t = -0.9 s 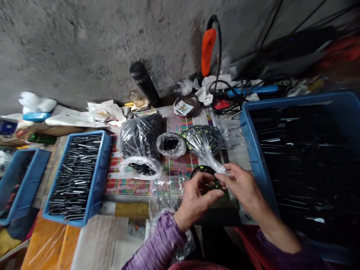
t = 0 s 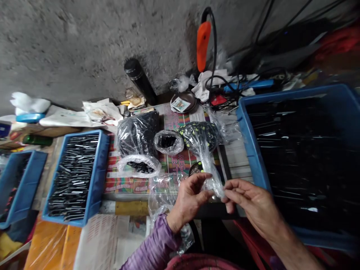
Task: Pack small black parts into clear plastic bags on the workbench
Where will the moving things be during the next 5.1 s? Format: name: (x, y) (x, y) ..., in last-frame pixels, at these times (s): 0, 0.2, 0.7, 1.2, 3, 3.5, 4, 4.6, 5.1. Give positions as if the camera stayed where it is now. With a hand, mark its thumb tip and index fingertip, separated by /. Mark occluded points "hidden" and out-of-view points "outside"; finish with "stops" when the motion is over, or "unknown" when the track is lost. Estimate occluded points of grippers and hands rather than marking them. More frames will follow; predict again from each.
left hand: (218, 192)/(211, 178) (208, 186)/(203, 179) (203, 186)/(198, 177) (187, 160)/(183, 164) unknown
right hand: (222, 188)/(222, 190) (231, 186)/(229, 187) (228, 179)/(226, 180) unknown

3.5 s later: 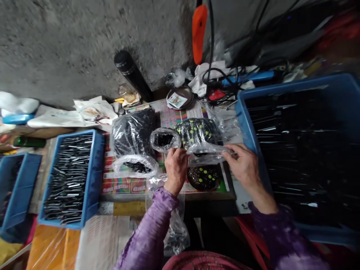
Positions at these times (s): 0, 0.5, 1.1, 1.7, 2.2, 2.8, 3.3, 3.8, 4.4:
small empty clear plastic bag: (226, 124) (226, 124) (226, 124) (226, 124) (226, 124) (226, 124) (223, 118) (202, 157) (162, 233)
clear plastic bag with rolled rim: (173, 216) (173, 216) (173, 216) (173, 216) (173, 216) (173, 216) (173, 216) (169, 212) outside
left hand: (189, 155)/(188, 154) (194, 144)/(189, 147) (187, 150)/(186, 148) (187, 149)/(187, 151) (179, 136)/(178, 141) (179, 137)/(181, 140) (148, 183)/(144, 176) (161, 210)/(151, 203) outside/(145, 264)
right hand: (221, 151)/(221, 147) (214, 148)/(212, 144) (217, 143)/(221, 142) (216, 145)/(217, 142) (218, 138)/(220, 136) (214, 131)/(216, 131) (224, 132)/(223, 134) unknown

